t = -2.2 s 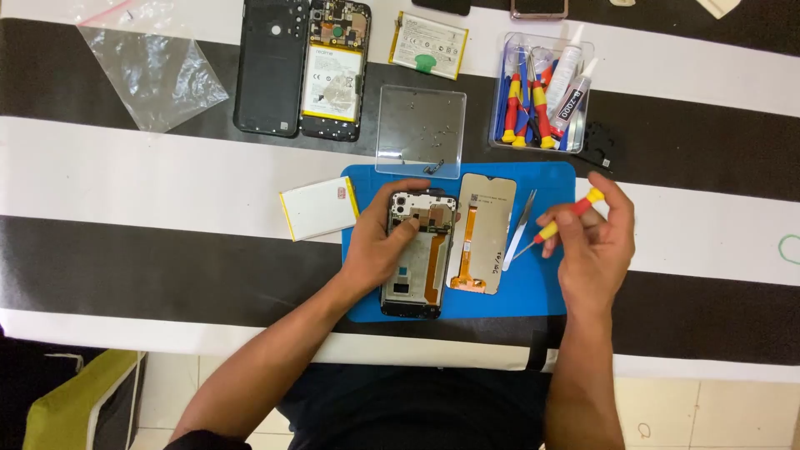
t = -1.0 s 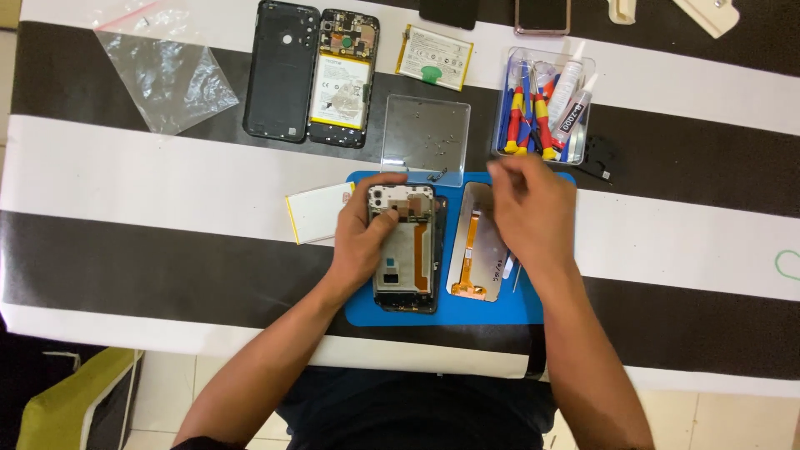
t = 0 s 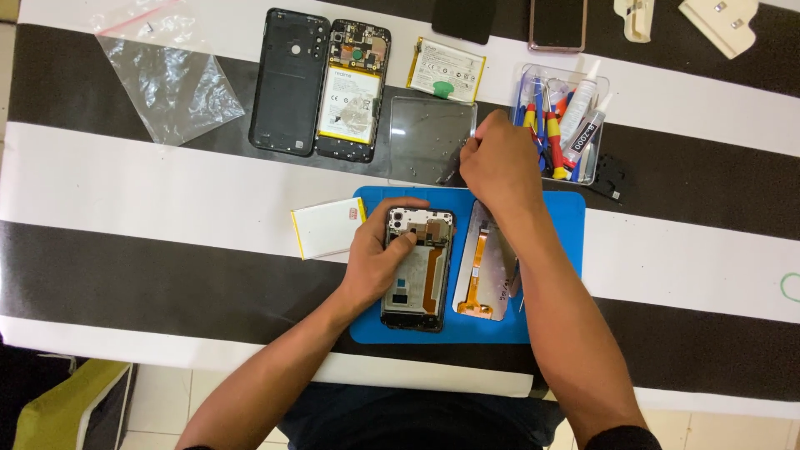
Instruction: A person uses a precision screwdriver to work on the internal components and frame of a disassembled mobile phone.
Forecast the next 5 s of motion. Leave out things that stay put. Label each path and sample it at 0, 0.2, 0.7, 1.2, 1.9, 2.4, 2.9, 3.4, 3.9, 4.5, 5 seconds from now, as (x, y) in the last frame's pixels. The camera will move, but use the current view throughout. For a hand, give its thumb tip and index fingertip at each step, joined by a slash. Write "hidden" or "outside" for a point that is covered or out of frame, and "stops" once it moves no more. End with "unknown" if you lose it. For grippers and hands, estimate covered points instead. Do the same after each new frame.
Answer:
open phone frame with orange ribbon cable: (416, 269) (416, 269) (416, 267) (430, 280) (438, 315) (439, 306) stops
small black phone component: (446, 177) (446, 177) (446, 177) (446, 177) (446, 177) (445, 168) (448, 172) (447, 172) (449, 165) (451, 170) (482, 211)
left hand: (410, 237)/(426, 203) (411, 240)/(427, 206) (410, 237)/(425, 201) (419, 255)/(440, 217) (444, 292)/(476, 263) (440, 284)/(471, 255) stops
right hand: (473, 139)/(481, 138) (474, 140)/(480, 138) (512, 201)/(520, 194) (525, 263)/(545, 242) (461, 186)/(460, 178) (456, 175)/(454, 172) (457, 173)/(452, 163) (454, 177)/(449, 166) (463, 171)/(458, 161) (453, 174)/(453, 168) (492, 223)/(494, 228)

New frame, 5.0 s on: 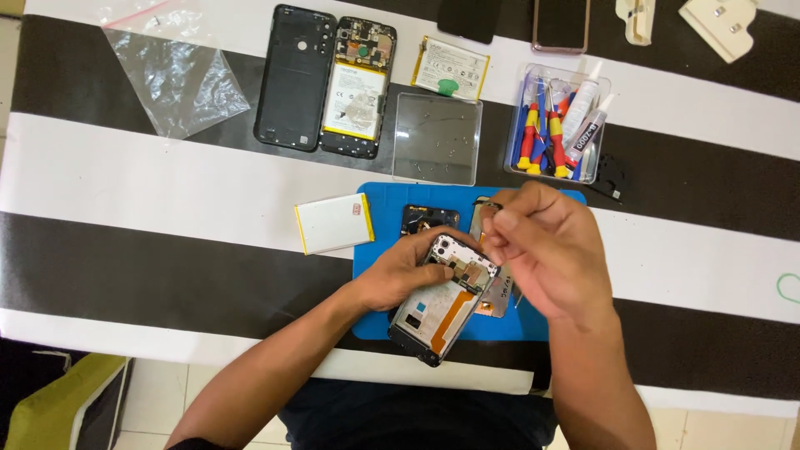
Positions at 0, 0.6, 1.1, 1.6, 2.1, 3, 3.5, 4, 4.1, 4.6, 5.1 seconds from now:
open phone frame with orange ribbon cable: (442, 299) (442, 299) (441, 299) (443, 299) (441, 292) (435, 288) (420, 294) (422, 286) stops
red and yellow precision screwdriver: (522, 295) (522, 295) (522, 295) (522, 295) (522, 295) (543, 262) (541, 257) (481, 244) (482, 243) (562, 201) (525, 225)
small black phone component: (489, 205) (485, 215) (480, 223) (487, 184) (427, 119) (417, 120) stops
left hand: (444, 278)/(472, 246) (445, 277)/(470, 247) (444, 278)/(470, 247) (443, 279)/(472, 247) (441, 273)/(470, 240) (441, 251)/(460, 226) (418, 208)/(465, 228) (422, 207)/(464, 218) (422, 207)/(463, 215) (430, 220)/(463, 216) (437, 242)/(464, 213)
right hand: (497, 219)/(499, 224) (495, 231)/(499, 236) (493, 237)/(497, 245) (492, 189)/(494, 197) (442, 120)/(439, 118) (536, 245)/(555, 218) (551, 250)/(578, 229) (472, 251)/(504, 228) (468, 249)/(492, 222) (559, 192)/(559, 184) (505, 234)/(577, 192)

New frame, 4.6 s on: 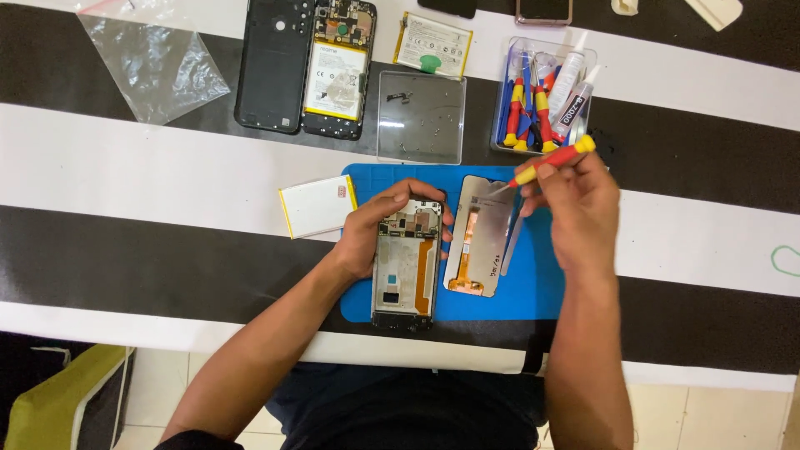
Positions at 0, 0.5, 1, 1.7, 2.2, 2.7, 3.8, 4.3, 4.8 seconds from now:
red and yellow precision screwdriver: (540, 169) (502, 195) (493, 209) (487, 213) (487, 214) (474, 227) (472, 227) (469, 229) (466, 231)
left hand: (411, 197)/(446, 193) (420, 220)/(448, 190) stops
right hand: (543, 165)/(543, 158) (489, 210)/(559, 163) (483, 220)/(550, 179) (476, 224)/(534, 188) (479, 226)/(537, 191) (464, 238)/(517, 209) (467, 236)/(499, 211) (473, 238)/(488, 219) (469, 241)/(479, 226)

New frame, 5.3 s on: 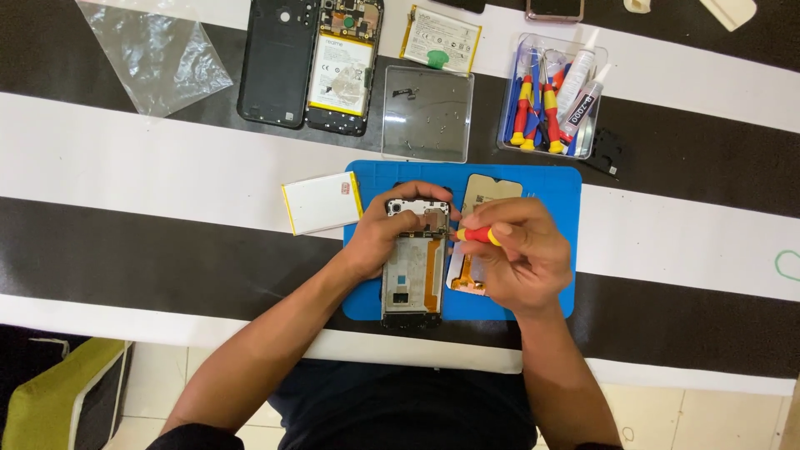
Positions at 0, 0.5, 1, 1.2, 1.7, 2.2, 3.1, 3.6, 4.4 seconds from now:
red and yellow precision screwdriver: (472, 234) (474, 230) (475, 226) (475, 225) (478, 224) (498, 209) (493, 209) (491, 205) (484, 210)
right hand: (464, 245)/(489, 229) (465, 239)/(494, 221) (470, 232)/(499, 216) (472, 230)/(491, 215) (480, 224)/(496, 204) (490, 212)/(544, 190) (480, 211)/(533, 184) (485, 210)/(537, 194) (468, 227)/(515, 197)

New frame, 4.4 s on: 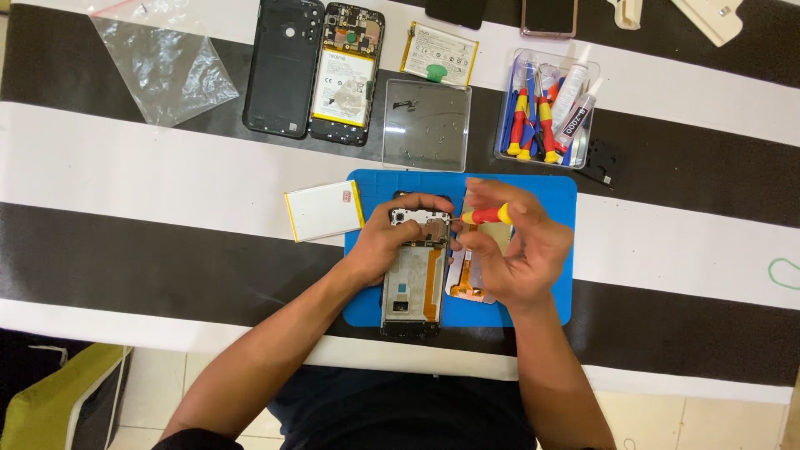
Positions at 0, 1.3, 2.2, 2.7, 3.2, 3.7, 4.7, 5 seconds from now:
left hand: (425, 234)/(455, 204) (418, 233)/(452, 206) (446, 222)/(456, 209) stops
right hand: (466, 233)/(511, 204) (499, 228)/(516, 203) (477, 232)/(504, 214) (478, 230)/(510, 215) (505, 216)/(532, 207) (483, 224)/(512, 217) (496, 229)/(506, 223) (485, 224)/(509, 206)

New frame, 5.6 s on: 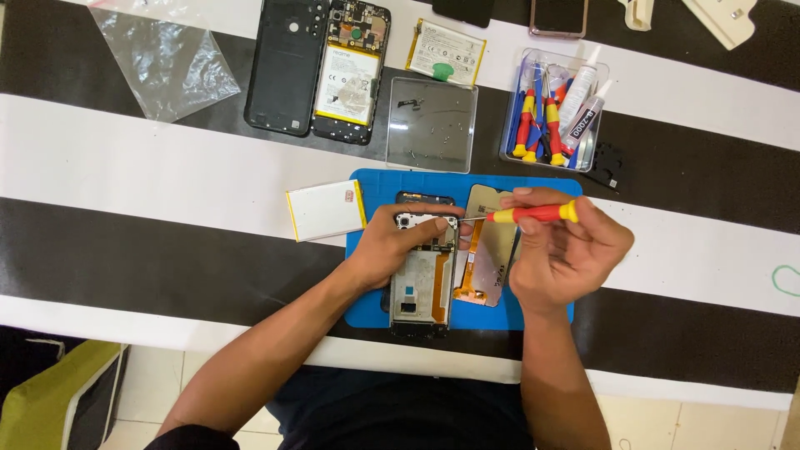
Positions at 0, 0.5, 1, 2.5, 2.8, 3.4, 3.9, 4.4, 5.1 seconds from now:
red and yellow precision screwdriver: (519, 215) (505, 219) (488, 229) (498, 224) (493, 221) (497, 222) (499, 219) (506, 225) (495, 228)
right hand: (526, 216)/(581, 203) (506, 218)/(554, 209) (479, 230)/(509, 220) (505, 225)/(516, 217) (484, 239)/(525, 221) (490, 231)/(538, 221) (505, 227)/(530, 213) (500, 228)/(550, 210) (480, 228)/(523, 212)

